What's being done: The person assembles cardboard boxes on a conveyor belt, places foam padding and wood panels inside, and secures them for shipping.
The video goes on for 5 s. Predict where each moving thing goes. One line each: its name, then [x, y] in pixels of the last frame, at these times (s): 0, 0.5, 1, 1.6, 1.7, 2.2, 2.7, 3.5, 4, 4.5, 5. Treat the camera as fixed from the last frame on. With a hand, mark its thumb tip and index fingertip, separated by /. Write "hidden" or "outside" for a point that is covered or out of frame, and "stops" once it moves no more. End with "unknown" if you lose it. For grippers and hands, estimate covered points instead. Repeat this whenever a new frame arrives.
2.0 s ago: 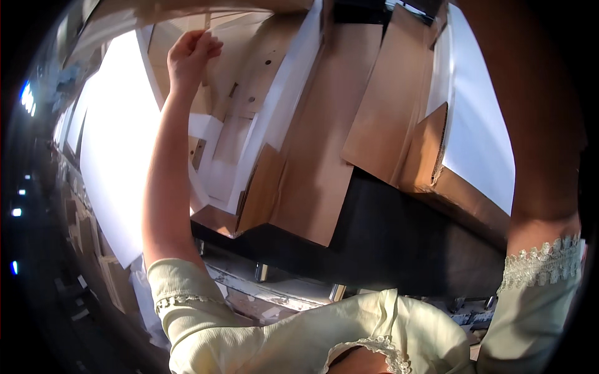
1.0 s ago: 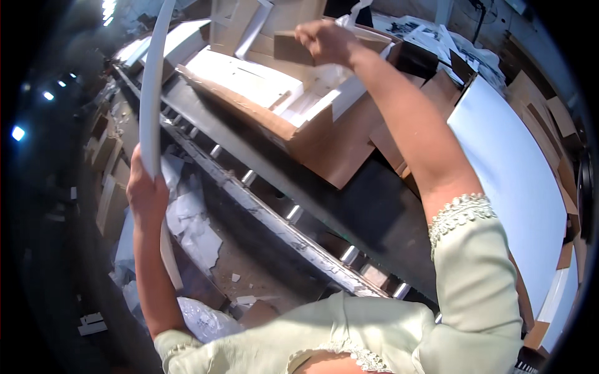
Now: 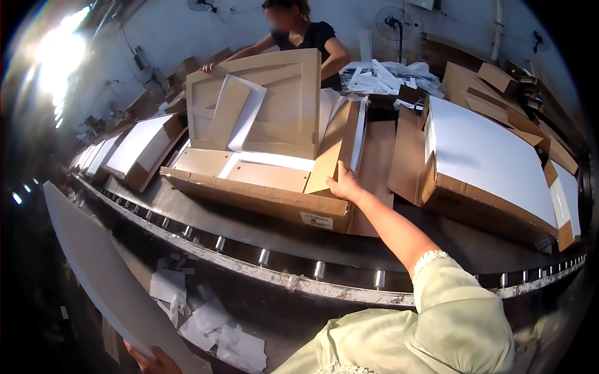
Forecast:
large white foam sheet: [108, 285] [78, 272] [86, 259] [166, 210] [176, 198] [180, 153] [186, 120] [175, 106] [109, 140] [119, 143] [161, 150]
long narrow cardboard box: [335, 145] [293, 138] stops
left hand: [152, 349]/[130, 339] [156, 346]/[125, 337] [183, 342]/[144, 333] [216, 292]/[177, 277] [211, 275]/[176, 256] [194, 219]/[173, 194] [178, 185]/[171, 154] [169, 206]/[157, 188] [137, 257]/[115, 247] [141, 256]/[121, 239] [176, 256]/[156, 238]
right hand: [325, 178]/[342, 159] [377, 213]/[381, 198] [411, 244]/[413, 233] [404, 247]/[405, 236] [403, 248]/[404, 236] [403, 240]/[403, 230] [393, 234]/[392, 223] [380, 259]/[381, 250] [368, 243]/[369, 231] [363, 243]/[365, 232] [356, 243]/[357, 232]

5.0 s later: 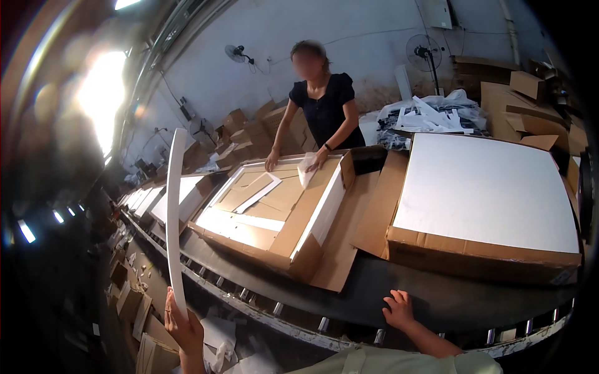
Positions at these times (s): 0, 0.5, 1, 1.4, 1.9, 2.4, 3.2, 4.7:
large white foam sheet: [174, 224] [212, 232] [230, 241] [239, 254] [246, 257] [236, 256] [159, 333] [145, 214]
left hand: [186, 309]/[170, 293] [220, 312]/[207, 294] [235, 315]/[227, 293] [246, 311]/[240, 294] [249, 310]/[243, 297] [232, 319]/[226, 309] outside [141, 235]/[140, 228]
right hand: [384, 308]/[385, 296] [329, 230]/[330, 210] [370, 232]/[366, 217] [385, 249]/[378, 227] [380, 238]/[371, 224] [376, 242]/[368, 223] [359, 272]/[362, 258] [292, 244]/[304, 235]

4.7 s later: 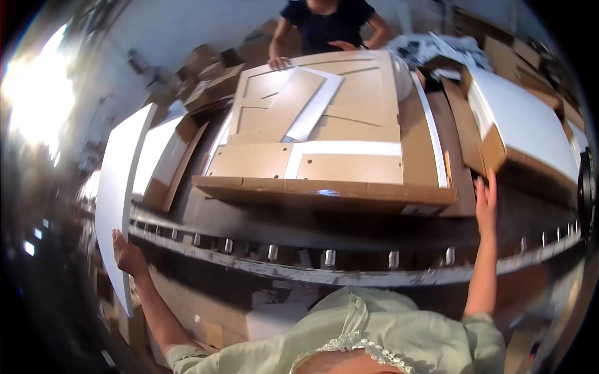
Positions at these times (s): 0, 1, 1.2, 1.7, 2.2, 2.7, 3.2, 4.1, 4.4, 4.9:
large white foam sheet: [117, 196] [158, 176] stops
left hand: [123, 244]/[117, 230] [197, 170]/[194, 159] [269, 160]/[265, 145] [303, 177]/[298, 175] [309, 176]/[307, 178] [317, 178]/[316, 178] [255, 148]/[255, 146] [259, 151]/[255, 144] [256, 151]/[251, 148] [263, 152]/[255, 148]
right hand: [480, 181]/[486, 167] [428, 192]/[432, 180] [420, 170]/[422, 157] [411, 134]/[409, 124] [401, 128]/[399, 121] [393, 127]/[400, 124] [360, 129]/[365, 118] [361, 153]/[353, 140] [364, 152]/[358, 139] [357, 153]/[348, 141]

